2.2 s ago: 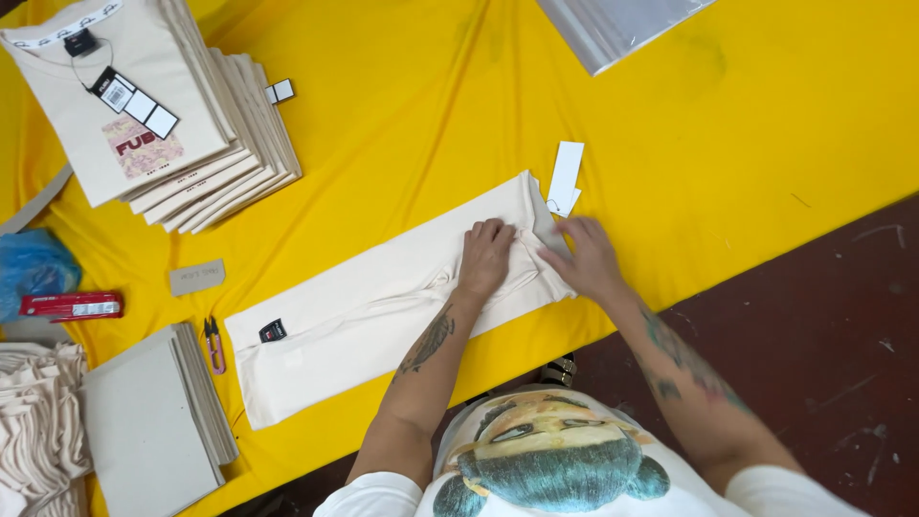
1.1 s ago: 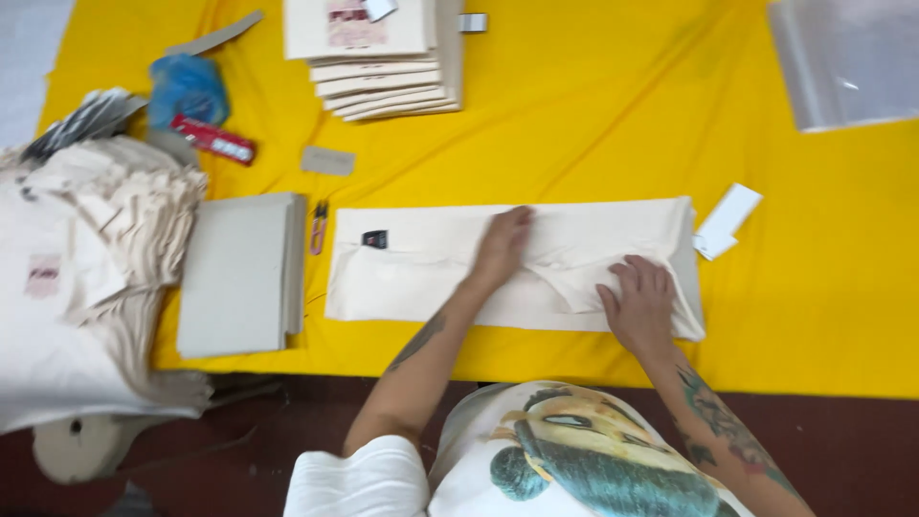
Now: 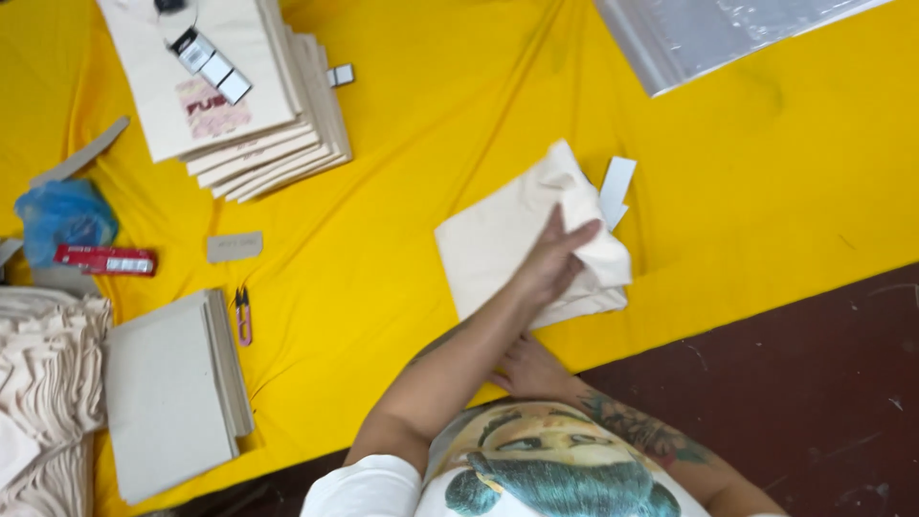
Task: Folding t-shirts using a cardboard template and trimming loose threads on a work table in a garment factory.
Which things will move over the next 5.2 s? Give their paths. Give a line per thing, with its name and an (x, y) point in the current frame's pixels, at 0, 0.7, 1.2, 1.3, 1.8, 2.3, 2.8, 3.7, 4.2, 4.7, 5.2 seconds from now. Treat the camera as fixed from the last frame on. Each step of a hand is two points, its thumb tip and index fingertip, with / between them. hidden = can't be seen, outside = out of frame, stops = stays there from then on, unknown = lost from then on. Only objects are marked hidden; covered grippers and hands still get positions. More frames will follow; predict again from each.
cream FUBU t-shirt with hang tag: (528, 244) (552, 254) (560, 264) (564, 259) (563, 257) (485, 291) (471, 299) stops
left hand: (596, 216)/(568, 194) (513, 288)/(512, 261) (540, 316)/(530, 277) (525, 305)/(512, 272) (502, 250)/(485, 236) (434, 338)/(459, 330) (376, 313)/(355, 293) (542, 282)/(546, 283) (541, 281)/(540, 281) (469, 203)/(463, 195) (473, 203)/(464, 190)
right hand: (478, 376)/(479, 350) (640, 272)/(676, 259) (595, 263)/(609, 237) (560, 278)/(573, 242) (585, 256)/(606, 239) (650, 229)/(621, 226) (572, 267)/(589, 254) (550, 306)/(550, 294) (555, 294)/(559, 278) (463, 313)/(459, 279) (448, 325)/(452, 279)

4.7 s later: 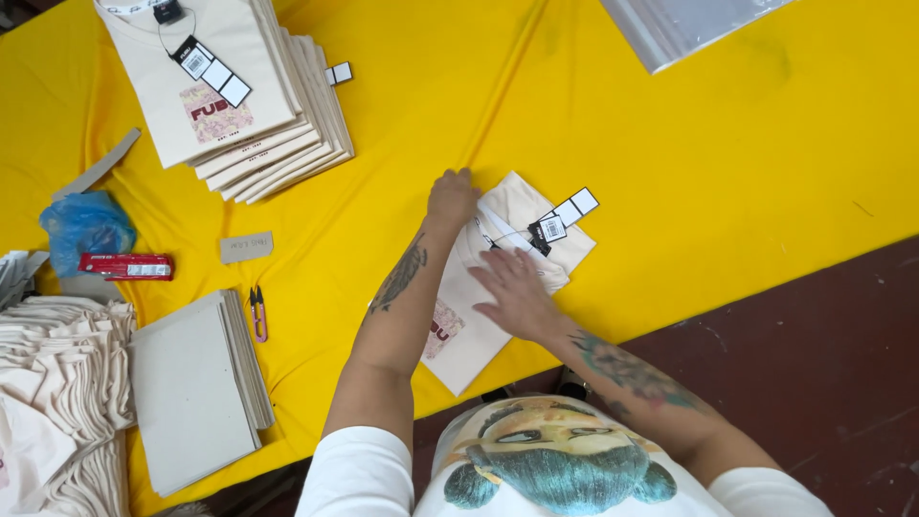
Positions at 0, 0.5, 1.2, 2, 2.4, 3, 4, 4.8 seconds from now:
cream FUBU t-shirt with hang tag: (481, 281) (479, 282) (481, 289) (479, 285) (476, 287) (471, 288) (457, 286) (452, 275)
left hand: (476, 191)/(469, 184) (480, 191)/(470, 178) (473, 226)/(487, 209) (540, 239)/(541, 226) (478, 251)/(494, 236) (500, 243)/(497, 240) (482, 192)/(484, 188) (516, 289)/(531, 277)
right hand: (474, 301)/(469, 267) (461, 314)/(462, 268) (502, 262)/(502, 241) (561, 242)/(581, 226) (530, 226)/(550, 207) (502, 241)/(500, 206) (495, 243)/(492, 241) (541, 268)/(539, 264)

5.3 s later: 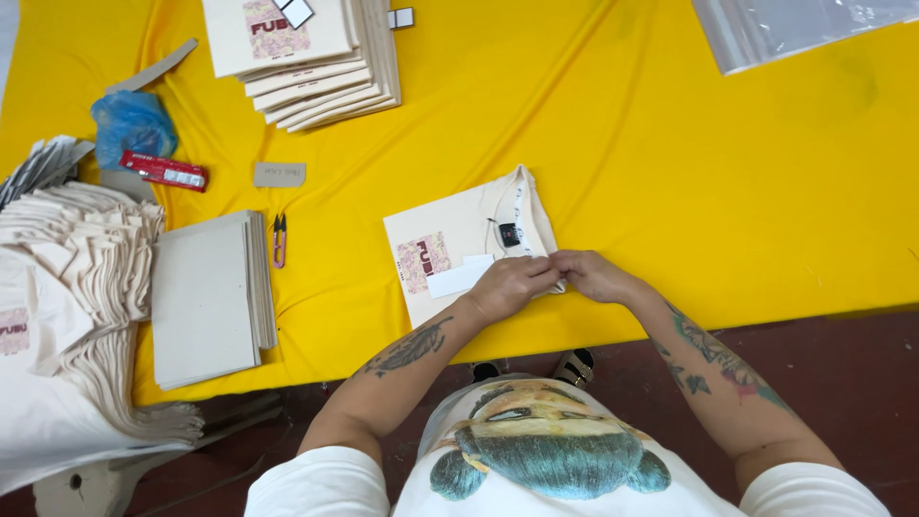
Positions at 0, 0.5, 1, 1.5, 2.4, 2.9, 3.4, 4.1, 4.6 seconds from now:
cream FUBU t-shirt with hang tag: (474, 250) (475, 254) (468, 252) (469, 257) (482, 257) (479, 267) (554, 289) (546, 284) (539, 286)
left hand: (554, 286)/(557, 280) (536, 200)/(534, 186) (540, 184)/(539, 182) (533, 176)/(536, 169) (534, 159)/(532, 151) (421, 244)/(416, 237) (470, 273)/(469, 268) (480, 215)/(485, 218) (545, 214)/(539, 214)
right hand: (568, 273)/(546, 269) (528, 230)/(527, 203) (521, 236)/(512, 211) (527, 236)/(515, 210) (517, 219)/(511, 207) (563, 276)/(573, 269) (588, 201)/(590, 199) (470, 334)/(470, 294) (544, 255)/(554, 231)

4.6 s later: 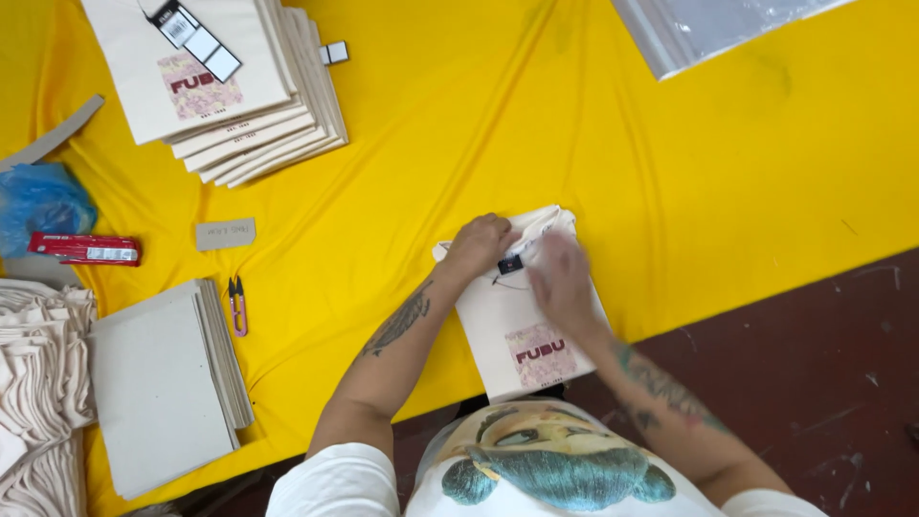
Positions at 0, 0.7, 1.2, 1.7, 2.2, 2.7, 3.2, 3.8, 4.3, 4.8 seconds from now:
cream FUBU t-shirt with hang tag: (523, 303) (536, 301) (534, 299) (559, 287) (558, 292) (558, 290) (559, 291) (551, 279) (496, 301) (494, 301)
left hand: (515, 230)/(508, 229) (511, 233)/(508, 236) (504, 229)/(488, 224) (471, 270)/(469, 282) (485, 219)/(500, 213) (468, 210)/(480, 202) (492, 219)/(491, 217) (454, 304)/(454, 299) (412, 242)/(403, 225) (527, 207)/(536, 206)
right hand: (523, 273)/(529, 248) (536, 223)/(535, 215) (569, 228)/(583, 228) (501, 216)/(510, 207) (474, 342)/(475, 304) (473, 348)/(476, 303) (472, 362)/(473, 302) (569, 249)/(577, 207) (559, 299)/(559, 297) (540, 227)/(543, 210)

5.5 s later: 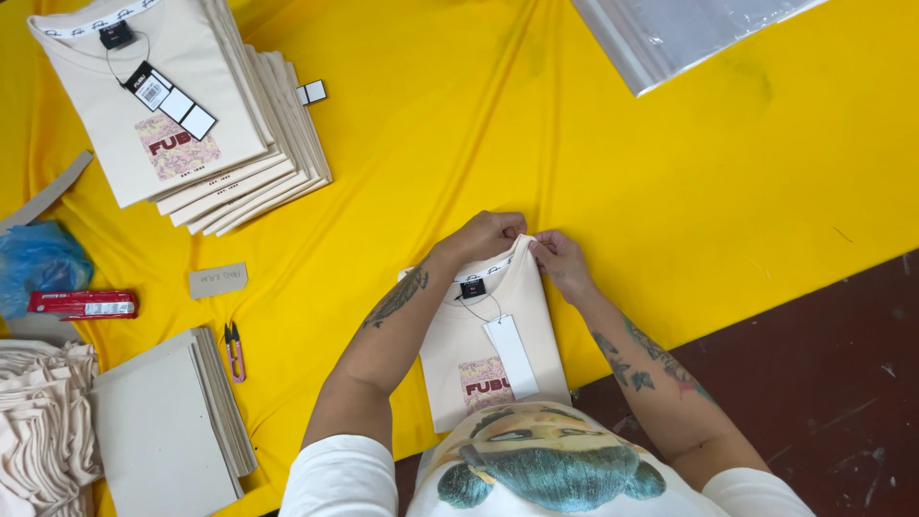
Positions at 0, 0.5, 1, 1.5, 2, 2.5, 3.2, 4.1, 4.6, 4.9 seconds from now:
cream FUBU t-shirt with hang tag: (485, 333) (485, 329) (484, 331) (485, 326) (486, 328) (484, 330) (465, 323) (107, 75) (160, 89) (160, 89)
left hand: (515, 241)/(522, 237) (508, 240)/(524, 230) (516, 235)/(522, 237) (519, 228)/(522, 228) (395, 271)/(392, 266) (412, 277)/(403, 269) (394, 323)/(399, 290) (76, 155)/(58, 117) (74, 161)/(35, 146) (166, 370)/(165, 355)
right hand: (530, 241)/(530, 240) (528, 243)/(527, 248) (520, 249)/(521, 254) (512, 237)/(504, 251) (516, 231)/(531, 235) (514, 230)/(527, 231) (500, 246)/(492, 238) (176, 1)/outside (439, 199)/(435, 199) (419, 287)/(416, 283)

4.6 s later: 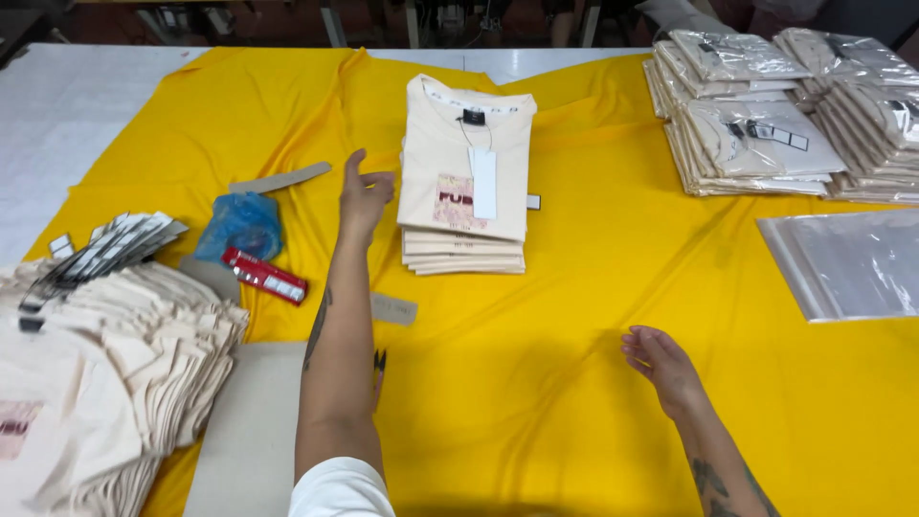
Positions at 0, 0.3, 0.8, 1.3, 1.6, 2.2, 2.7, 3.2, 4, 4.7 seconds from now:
cream FUBU t-shirt with hang tag: (465, 158) (465, 158) (465, 158) (465, 158) (465, 158) (465, 158) (453, 171) (463, 170) (497, 216) (564, 465)
left hand: (391, 178)/(366, 156) (346, 370)/(344, 355) outside/(183, 511) (57, 462)/(50, 454) (59, 466)/(65, 460) (189, 420)/(184, 409) (400, 373)/(403, 362) (418, 239)/(389, 228) (422, 276)/(407, 259) (521, 409)/(520, 380)
right hand: (645, 331)/(631, 327) (599, 399)/(586, 393) (495, 490)/(487, 483) (330, 496)/(330, 491) (277, 486)/(279, 477) (537, 204)/(539, 195) (514, 127)/(523, 111) (523, 120)/(530, 111) (559, 212)/(569, 183) (670, 428)/(661, 427)

